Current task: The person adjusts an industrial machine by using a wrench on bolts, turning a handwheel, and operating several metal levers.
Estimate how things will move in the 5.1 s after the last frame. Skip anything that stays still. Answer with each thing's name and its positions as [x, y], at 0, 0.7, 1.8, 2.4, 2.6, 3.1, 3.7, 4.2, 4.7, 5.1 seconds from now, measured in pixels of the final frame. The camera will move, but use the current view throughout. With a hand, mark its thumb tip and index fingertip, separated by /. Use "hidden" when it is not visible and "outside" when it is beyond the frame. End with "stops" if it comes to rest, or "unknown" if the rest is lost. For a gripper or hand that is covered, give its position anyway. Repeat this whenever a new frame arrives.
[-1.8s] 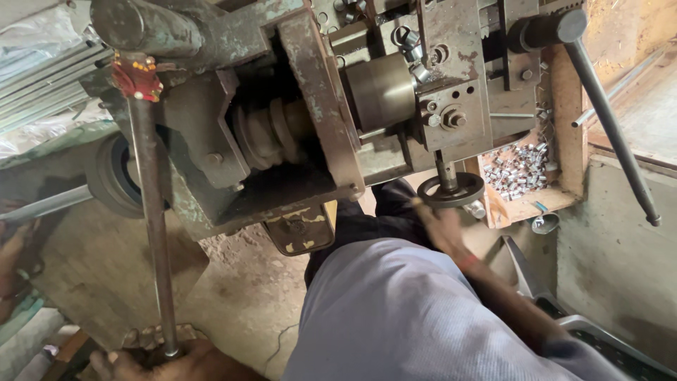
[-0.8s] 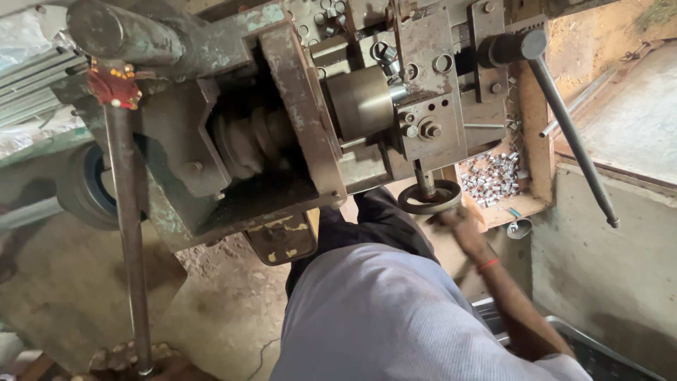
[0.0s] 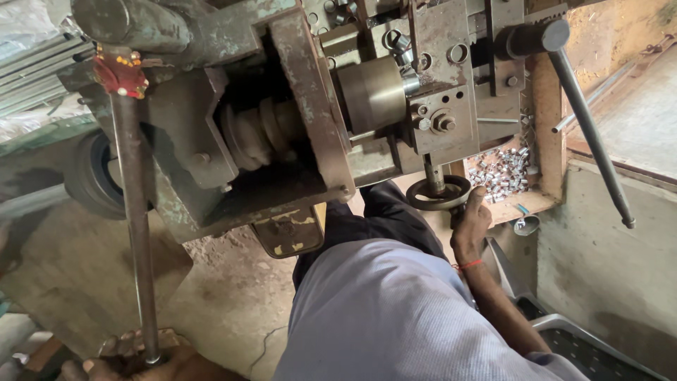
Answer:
left hand: [111, 352]/[77, 368] [114, 352]/[82, 366] [111, 350]/[82, 365] [91, 364]/[72, 370] [87, 371]/[70, 358] [118, 351]/[94, 361] [142, 352]/[103, 374] [118, 353]/[86, 368] [120, 350]/[92, 365] [102, 367]/[82, 363]
right hand: [484, 188]/[455, 210] [400, 206]/[404, 200] [444, 192]/[440, 185] [475, 192]/[449, 214] [480, 187]/[455, 215] [409, 203]/[411, 197] [434, 199]/[432, 189] [421, 199]/[422, 195] [479, 189]/[455, 217] [438, 200]/[431, 216]

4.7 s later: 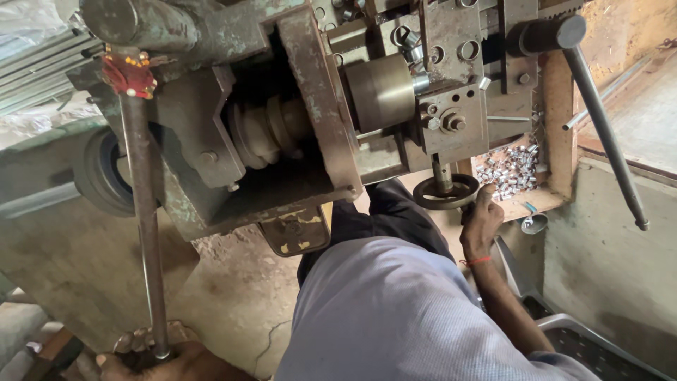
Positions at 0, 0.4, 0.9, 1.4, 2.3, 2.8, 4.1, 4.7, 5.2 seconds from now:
metal handwheel: [446, 192] [445, 190] [449, 191] [448, 191] [433, 196] [438, 196] stops
long steel lever with red cloth: [146, 222] [145, 222] [147, 228] [158, 233] [162, 252] [169, 266] [187, 226] [172, 222] [170, 220]
left hand: [133, 343]/[106, 356] [116, 359]/[96, 354] [133, 339]/[106, 364] [157, 353]/[127, 374] [154, 351]/[140, 344] [165, 351]/[153, 343] [222, 320]/[215, 309] [221, 320]/[219, 315] [219, 321]/[214, 316]
right hand: [491, 186]/[465, 214] [449, 197]/[441, 213] [441, 216]/[437, 217] [468, 195]/[461, 192] [413, 199]/[401, 188] [422, 197]/[411, 185] [468, 105]/[490, 13] [453, 56]/outside [443, 56]/[434, 12]

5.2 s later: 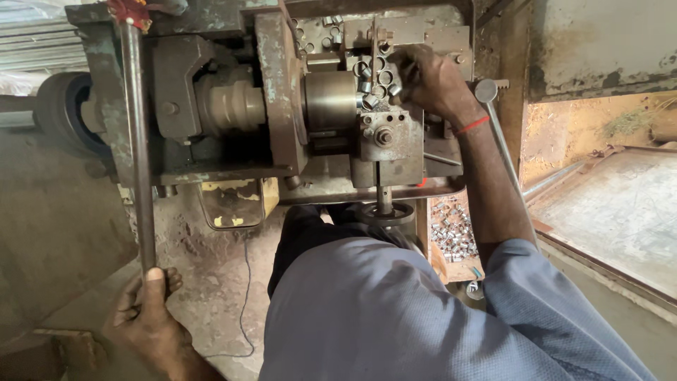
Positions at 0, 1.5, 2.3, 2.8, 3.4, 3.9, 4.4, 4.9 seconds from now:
long steel lever with red cloth: [140, 153] [145, 158] [142, 160] [143, 165] [117, 172] [141, 183] stops
dark lever with round hub: [508, 164] [508, 164] [510, 177] [553, 135] [505, 94] [459, 54] stops
left hand: [152, 273]/[149, 270] [157, 275]/[151, 271] [132, 278]/[141, 281] [123, 296]/[114, 285] [135, 271]/[161, 268] [259, 255]/[225, 202] [344, 320]/[330, 284] [317, 308]/[303, 292]
right hand: [399, 94]/[394, 60] [379, 82]/[372, 76] [481, 149]/[498, 136] [608, 108]/[605, 113] outside [642, 314]/[653, 311] [416, 291]/[423, 283] [417, 244]/[420, 237]

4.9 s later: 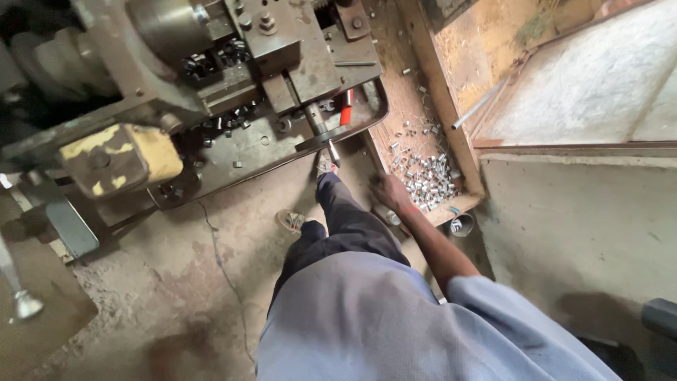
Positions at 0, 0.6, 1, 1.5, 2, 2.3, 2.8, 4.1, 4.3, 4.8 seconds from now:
open-ended steel wrench: hidden hidden hidden hidden hidden [280, 100] [237, 91] [245, 84] [244, 78] [275, 58]
left hand: [291, 290]/[274, 282] [277, 285]/[264, 289] [294, 294]/[281, 290] [253, 236]/[239, 237] [252, 125]/[256, 117] [248, 89]/[243, 67] [225, 52]/[230, 54] [232, 45]/[234, 63] [225, 35]/[224, 51] [235, 54]/[250, 74]
right hand: [370, 186]/[372, 179] [329, 131]/[334, 129] [303, 126]/[303, 123] [329, 128]/[333, 128] [381, 104]/[369, 110] [286, 108]/[275, 127] [243, 127]/[242, 136] [261, 77]/[247, 110] [257, 77]/[253, 107] [274, 69]/[272, 65]

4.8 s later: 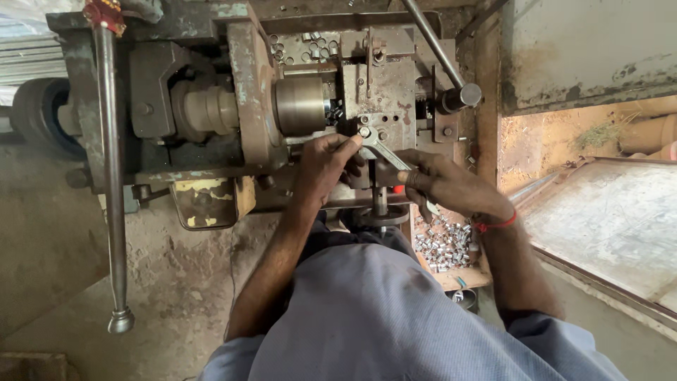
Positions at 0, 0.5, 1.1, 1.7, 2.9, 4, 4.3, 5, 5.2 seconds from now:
open-ended steel wrench: [396, 162] [384, 176] [385, 126] stops
L-shaped hex key: [433, 158] [433, 158] [433, 158] [426, 161] [401, 128] [361, 120] [356, 117] [383, 124] [385, 129]
left hand: [359, 138]/[363, 155] [365, 146]/[367, 157] [345, 158]/[336, 134] [352, 154]/[349, 114] [366, 150]/[358, 112] [358, 169]/[353, 113] [361, 166]/[354, 114] [358, 164]/[348, 109] [354, 160]/[349, 110]
right hand: [393, 175]/[386, 157] [382, 190]/[383, 197] [398, 154]/[400, 135] [422, 165]/[424, 157] [408, 132]/[409, 122] [362, 124]/[368, 119] [358, 124]/[367, 120] [422, 169]/[404, 156] [435, 136]/[416, 131]

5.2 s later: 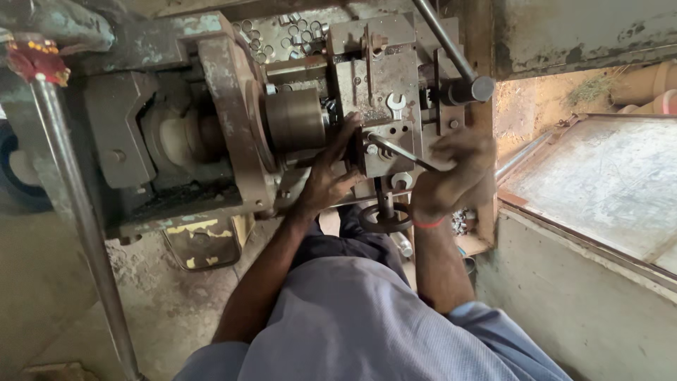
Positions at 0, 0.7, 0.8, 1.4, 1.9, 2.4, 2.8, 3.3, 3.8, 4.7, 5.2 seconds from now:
L-shaped hex key: [407, 155] [405, 149] [402, 146] [406, 131] [399, 133] [398, 131] [396, 129] [396, 127] [396, 124] [394, 118] [397, 139]
right hand: [470, 168]/[443, 154] [466, 175]/[440, 165] [470, 145]/[438, 137] [480, 120]/[449, 109] [413, 129]/[418, 122] [412, 118]/[413, 114] [409, 118]/[411, 115] [410, 112]/[409, 111] [408, 109]/[406, 108] [406, 103]/[396, 103] [409, 136]/[414, 129]

